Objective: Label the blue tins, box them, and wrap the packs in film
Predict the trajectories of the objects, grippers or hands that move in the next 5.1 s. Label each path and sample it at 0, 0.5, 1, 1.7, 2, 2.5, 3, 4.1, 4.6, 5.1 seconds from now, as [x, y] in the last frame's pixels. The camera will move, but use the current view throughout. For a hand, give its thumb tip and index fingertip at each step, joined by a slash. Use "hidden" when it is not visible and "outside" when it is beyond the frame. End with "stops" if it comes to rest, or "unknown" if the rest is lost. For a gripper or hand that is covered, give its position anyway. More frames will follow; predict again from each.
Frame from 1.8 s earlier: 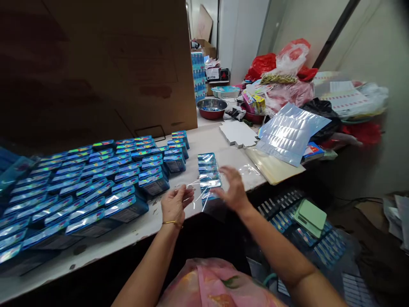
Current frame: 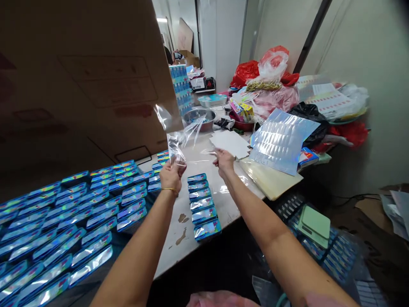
clear plastic film bag: [189, 139] [196, 175] [196, 180] [199, 185] [200, 179] [199, 183] [199, 188] [201, 231] [199, 205] [198, 208]
left hand: [176, 159]/[172, 153] [186, 188]/[187, 186] unknown
right hand: [215, 149]/[216, 146] [209, 179]/[207, 181] [211, 191]/[213, 187] [214, 196]/[213, 197] [214, 191]/[211, 192] [212, 196]/[208, 195] [216, 205]/[215, 207] [230, 261]/[233, 270] [219, 237]/[221, 249] [200, 250]/[194, 246]

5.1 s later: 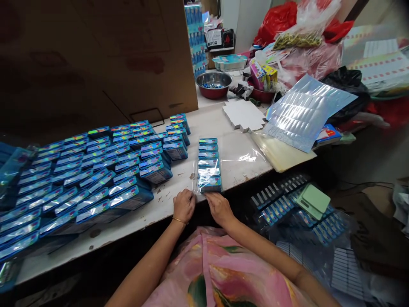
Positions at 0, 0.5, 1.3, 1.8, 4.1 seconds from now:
tray pack of six blue tins: [208, 165] [208, 165] [193, 173] [191, 175] hidden
clear plastic film bag: [207, 168] [207, 166] [198, 176] [196, 176] outside
left hand: [194, 195]/[194, 199] [191, 189]/[193, 191] [185, 206]/[182, 202] [177, 204]/[174, 200] unknown
right hand: [207, 199]/[202, 196] [223, 187]/[217, 178] [216, 150]/[221, 153] [216, 151]/[221, 154] outside

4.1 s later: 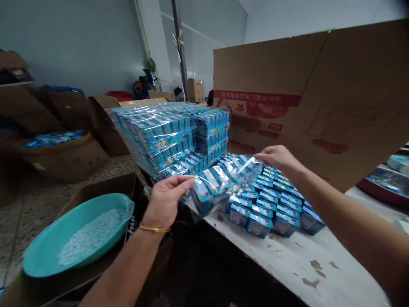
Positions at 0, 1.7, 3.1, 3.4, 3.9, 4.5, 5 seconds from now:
left hand: [196, 180]/[193, 178] [293, 258]/[294, 249] unknown
right hand: [255, 156]/[258, 161] outside outside outside outside outside outside

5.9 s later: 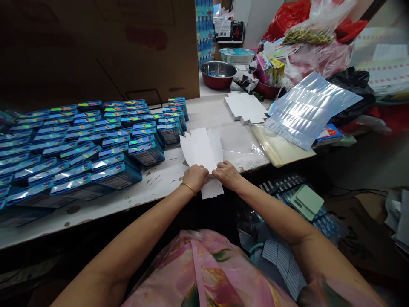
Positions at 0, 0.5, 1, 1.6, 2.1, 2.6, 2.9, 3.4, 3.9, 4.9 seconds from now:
white and teal folding cardboard tray: [203, 158] [203, 151] [201, 148] [202, 149] [203, 161] [199, 189] [195, 201] [195, 203] [194, 203] hidden
left hand: [209, 175]/[206, 177] [210, 174]/[208, 177] [204, 170]/[205, 169] [208, 178]/[209, 178] [195, 156]/[192, 151] [183, 167]/[191, 161] [190, 170]/[191, 173] [191, 171]/[192, 165] [194, 169]/[190, 173] [194, 189]/[196, 174]
right hand: [215, 174]/[216, 176] [220, 180]/[215, 177] [220, 170]/[211, 163] [217, 171]/[212, 171] [219, 143]/[223, 133] [215, 163]/[205, 158] [206, 169]/[200, 167] [204, 172]/[206, 160] [201, 168]/[203, 169] unknown

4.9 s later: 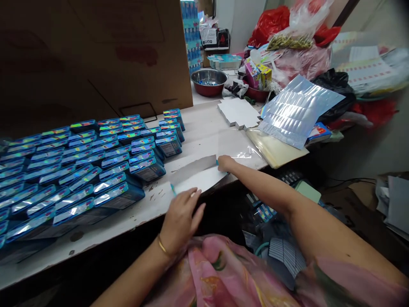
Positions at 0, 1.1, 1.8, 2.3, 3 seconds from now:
white and teal folding cardboard tray: hidden [205, 185] [203, 176] [201, 176] [203, 186]
left hand: [201, 201]/[201, 186] [187, 193]/[201, 181] [197, 189]/[195, 187] [189, 177]/[185, 171] [166, 148]/[155, 138]

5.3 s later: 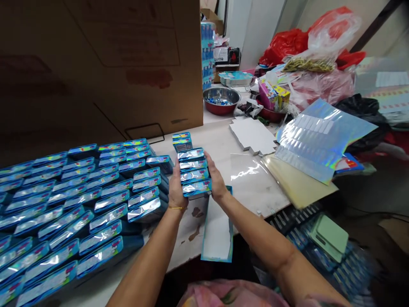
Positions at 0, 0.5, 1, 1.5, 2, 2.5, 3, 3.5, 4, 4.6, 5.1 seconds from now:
white and teal folding cardboard tray: [218, 228] [218, 228] [218, 228] [218, 228] [218, 228] [218, 228] [218, 228] [218, 228] [219, 252] [214, 256] [215, 262]
bunch of four blue tins: [194, 173] [228, 204] [231, 209] [228, 208] [223, 208] stops
pair of blue tins: [182, 142] [182, 142] [182, 142] [182, 142] [182, 142] [182, 142] [182, 142] [185, 151] [221, 257] [219, 249] [221, 240]
left hand: [177, 167]/[181, 159] [217, 191]/[216, 178] unknown

